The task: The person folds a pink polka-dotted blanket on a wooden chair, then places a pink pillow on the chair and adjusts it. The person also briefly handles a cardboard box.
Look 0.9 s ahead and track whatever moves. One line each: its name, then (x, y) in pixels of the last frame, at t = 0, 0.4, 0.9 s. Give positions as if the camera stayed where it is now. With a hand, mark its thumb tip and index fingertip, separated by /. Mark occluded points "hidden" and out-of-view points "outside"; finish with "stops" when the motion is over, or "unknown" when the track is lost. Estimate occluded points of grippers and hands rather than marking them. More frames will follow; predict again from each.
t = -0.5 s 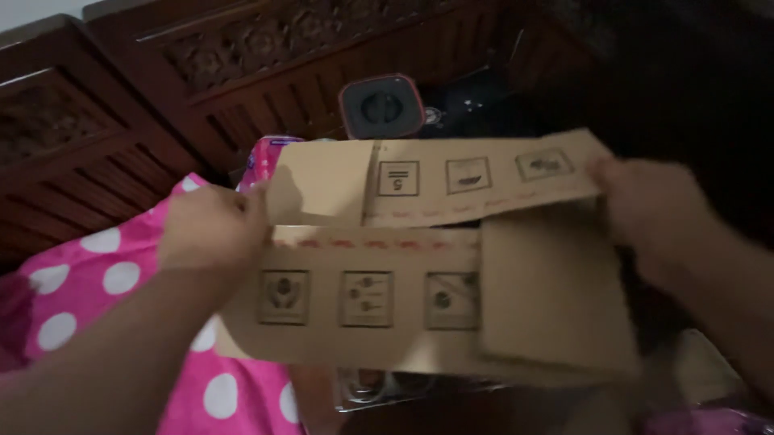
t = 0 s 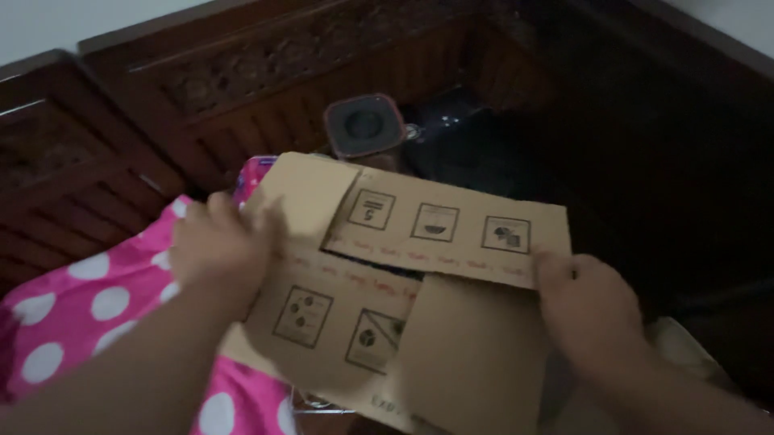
brown cardboard box: (397, 288) (401, 274) (397, 264)
left hand: (270, 209)/(228, 209) (327, 265)/(213, 279) (352, 277)/(283, 301)
right hand: (545, 251)/(561, 277) (480, 219)/(498, 173) (460, 232)/(490, 179)

